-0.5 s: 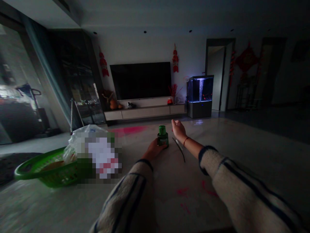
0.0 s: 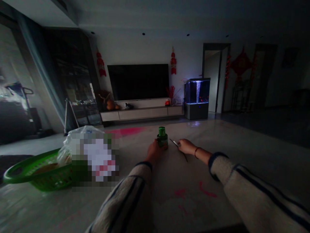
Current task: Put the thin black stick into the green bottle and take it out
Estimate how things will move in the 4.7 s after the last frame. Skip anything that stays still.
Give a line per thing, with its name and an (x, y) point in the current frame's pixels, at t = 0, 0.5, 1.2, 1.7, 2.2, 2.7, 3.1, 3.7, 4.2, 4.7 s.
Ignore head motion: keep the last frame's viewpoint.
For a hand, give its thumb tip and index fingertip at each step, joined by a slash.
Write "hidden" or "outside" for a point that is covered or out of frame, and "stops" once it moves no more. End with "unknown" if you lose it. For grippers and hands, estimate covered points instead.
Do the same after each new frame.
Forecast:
left hand: (166, 147)/(160, 142) (167, 146)/(162, 140) (156, 148)/(153, 153) (143, 132)/(146, 148) (151, 140)/(154, 159) (142, 136)/(148, 146) (148, 144)/(151, 147) (150, 145)/(152, 148) stops
right hand: (180, 148)/(178, 146) (178, 142)/(177, 143) (178, 145)/(181, 149) (194, 123)/(195, 137) (185, 135)/(192, 151) (189, 126)/(189, 139) (171, 128)/(173, 130) (159, 138)/(167, 129) (160, 141)/(167, 134) (160, 145)/(167, 136)

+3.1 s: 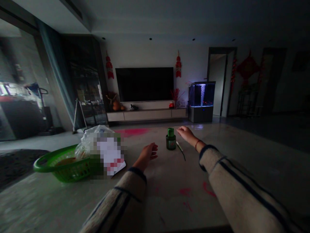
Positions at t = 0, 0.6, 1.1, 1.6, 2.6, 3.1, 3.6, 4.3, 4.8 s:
green glass bottle: (171, 142) (170, 143) (170, 143) (170, 143) (172, 149) (172, 150) (172, 152) stops
shiny green bottle cap: (170, 131) (170, 132) (170, 132) (170, 133) (172, 137) (172, 138) (173, 140) stops
left hand: (154, 144)/(157, 147) (156, 145)/(158, 148) (156, 145)/(158, 148) (156, 145)/(158, 149) (156, 145)/(158, 148) (156, 145)/(158, 148) (156, 146)/(158, 149) (157, 146)/(158, 149) (176, 156)/(168, 143)
right hand: (177, 130)/(178, 132) (165, 139)/(172, 131) (166, 142)/(172, 135) (165, 145)/(172, 137) (168, 151)/(173, 141) (168, 153)/(173, 143) (169, 155)/(173, 144) (169, 158)/(172, 144) (193, 126)/(189, 129)

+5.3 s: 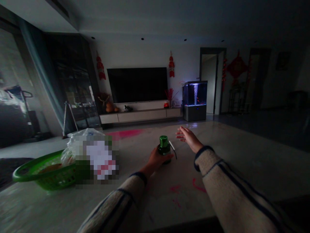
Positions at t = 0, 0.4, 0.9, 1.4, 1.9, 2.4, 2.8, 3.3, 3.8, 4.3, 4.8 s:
shiny green bottle cap: (161, 140) (159, 139) (160, 139) (165, 141) (166, 143) stops
right hand: (180, 128)/(178, 131) (178, 131)/(176, 133) (172, 134)/(172, 136) (169, 136)/(169, 137) (166, 140)/(168, 139) (166, 141)/(166, 139) (167, 141)/(165, 138) (167, 142)/(167, 135) stops

